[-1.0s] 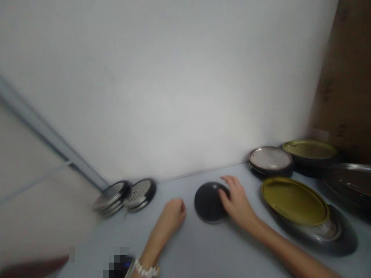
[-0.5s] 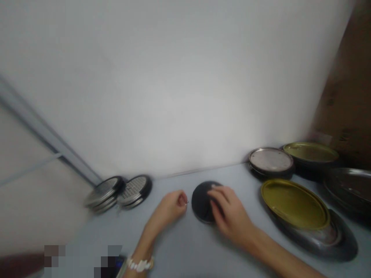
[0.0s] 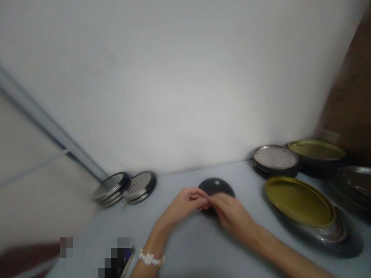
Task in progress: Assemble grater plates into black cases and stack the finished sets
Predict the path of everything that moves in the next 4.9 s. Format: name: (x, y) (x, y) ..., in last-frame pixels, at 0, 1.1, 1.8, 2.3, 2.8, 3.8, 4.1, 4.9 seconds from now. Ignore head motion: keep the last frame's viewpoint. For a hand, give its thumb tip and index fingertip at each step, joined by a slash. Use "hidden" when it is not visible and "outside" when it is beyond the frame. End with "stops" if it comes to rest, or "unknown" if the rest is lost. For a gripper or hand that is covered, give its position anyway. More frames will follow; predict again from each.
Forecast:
small metal clip: hidden (211, 191) (212, 194) (212, 199) (215, 198) (214, 196) (215, 197) (213, 191)
left hand: (207, 201)/(208, 200) (199, 196)/(197, 195) (216, 201)/(219, 210) (213, 196)/(214, 197) (215, 198)/(212, 198) (216, 200)/(215, 201) (216, 201)/(218, 204) (212, 196)/(215, 194)
right hand: (214, 205)/(204, 203) (221, 201)/(211, 197) (216, 201)/(213, 199) (217, 203)/(209, 200) (218, 200)/(211, 188) (218, 197)/(212, 198) (218, 197)/(212, 197) (217, 195)/(213, 194)

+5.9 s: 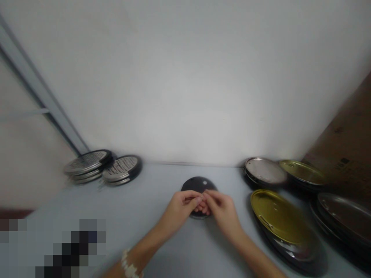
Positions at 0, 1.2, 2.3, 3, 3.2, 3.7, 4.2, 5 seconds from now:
left hand: (205, 199)/(207, 202) (204, 202)/(207, 205) (197, 200)/(200, 203) (194, 200)/(196, 205) (194, 197)/(196, 200) (198, 202)/(197, 209) (196, 202)/(195, 209) (196, 200)/(200, 204)
right hand: (201, 193)/(202, 205) (200, 193)/(201, 209) (203, 201)/(196, 206) (206, 210)/(198, 212) (206, 206)/(199, 212) (206, 208)/(201, 213) (206, 209)/(202, 218) (207, 204)/(201, 208)

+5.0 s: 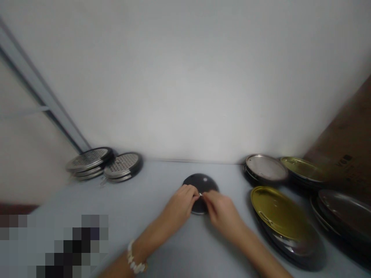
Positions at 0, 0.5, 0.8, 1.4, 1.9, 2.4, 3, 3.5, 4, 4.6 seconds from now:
small metal clip: (201, 195) (198, 196) (200, 194) (201, 193) (200, 195) (200, 195) (201, 199) (198, 202) (195, 204) (191, 202)
left hand: (197, 196)/(200, 200) (196, 196)/(197, 200) (197, 196)/(199, 199) (199, 195)/(200, 198) (198, 199)/(199, 203) (197, 199)/(199, 203) (207, 210)/(207, 211) (200, 200)/(197, 200) (197, 201)/(195, 199) (191, 201)/(191, 204)
right hand: (207, 200)/(201, 205) (206, 200)/(200, 205) (208, 199)/(202, 204) (207, 200)/(202, 204) (205, 197)/(202, 202) (206, 197)/(202, 203) (203, 197)/(203, 204) (196, 205)/(194, 195) (200, 207)/(195, 207) (197, 206)/(188, 205)

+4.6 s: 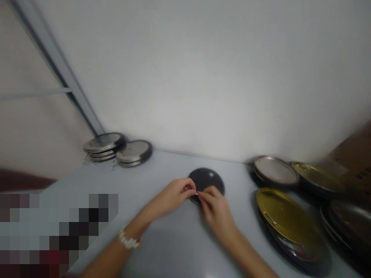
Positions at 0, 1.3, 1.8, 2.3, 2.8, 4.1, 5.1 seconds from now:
round black case with grater plate: (206, 186) (206, 186) (206, 186) (206, 186) (208, 188) (212, 176) (211, 166)
left hand: (196, 192)/(196, 195) (196, 197)/(195, 198) (196, 198)/(196, 197) (198, 198)/(197, 196) (199, 198)/(210, 183) (214, 189)/(213, 177) (210, 178)/(209, 167)
right hand: (202, 198)/(193, 196) (202, 205)/(193, 202) (203, 206)/(194, 201) (203, 205)/(195, 202) (204, 203)/(196, 203) (221, 192)/(210, 191) (216, 182)/(208, 180)

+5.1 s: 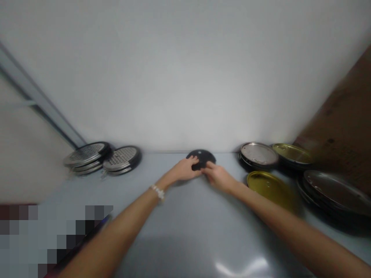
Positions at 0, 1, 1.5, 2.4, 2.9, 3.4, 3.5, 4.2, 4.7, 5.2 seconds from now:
round black case with grater plate: (201, 161) (202, 160) (199, 169) (121, 156) stops
gold metal plate: (274, 191) (274, 191) (274, 191) (274, 191) (274, 191) (274, 191) (274, 191) (264, 189) (198, 171) (177, 169)
perforated silver grater plate: hidden hidden hidden hidden (280, 213) (280, 213) (280, 213) (270, 202) (200, 182) (177, 181)
empty round black case: (286, 223) (286, 223) (286, 223) (286, 223) (286, 223) (286, 223) (286, 223) (286, 223) (228, 196) (233, 187)
left hand: (202, 172)/(200, 161) (204, 171)/(200, 161) (193, 175)/(197, 174) (112, 168)/(108, 167) (135, 164)/(138, 160) (240, 192)/(238, 197) (245, 197)/(243, 201) (242, 192)/(240, 197) (181, 177)/(180, 184) (155, 169)/(156, 174)
right hand: (207, 174)/(201, 174) (210, 173)/(203, 174) (200, 176)/(187, 171) (209, 199)/(199, 196) (207, 204)/(201, 206) (187, 250)/(194, 243) (185, 255)/(194, 246) (189, 245)/(195, 238) (197, 214)/(196, 211) (216, 190)/(212, 188)

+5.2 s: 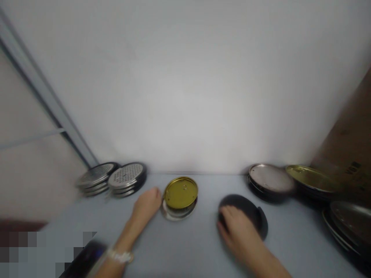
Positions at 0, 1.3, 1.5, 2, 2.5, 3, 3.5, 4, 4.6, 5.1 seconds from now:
gold metal plate: (181, 193) (157, 182) (149, 184) (144, 192) (156, 190) (194, 216) (204, 241) stops
perforated silver grater plate: (179, 210) (166, 205) stops
empty round black case: (243, 219) (215, 216) (215, 216) (215, 216) (215, 216) (233, 221) (244, 219) (242, 220) stops
left hand: (159, 192)/(159, 198) (139, 188)/(142, 181) (133, 189)/(134, 181) (134, 191)/(134, 180) (149, 184)/(151, 180) (181, 203)/(185, 204) (189, 218)/(195, 221) (181, 206)/(181, 207) (179, 203)/(180, 209) (179, 201)/(180, 205)
right hand: (223, 221)/(219, 218) (209, 236)/(202, 235) (209, 237)/(202, 236) (208, 237)/(203, 239) (208, 235)/(204, 237) (242, 208)/(235, 198) (253, 202)/(247, 194) (222, 214)/(220, 215) (219, 221)/(217, 227) (225, 209)/(223, 215)

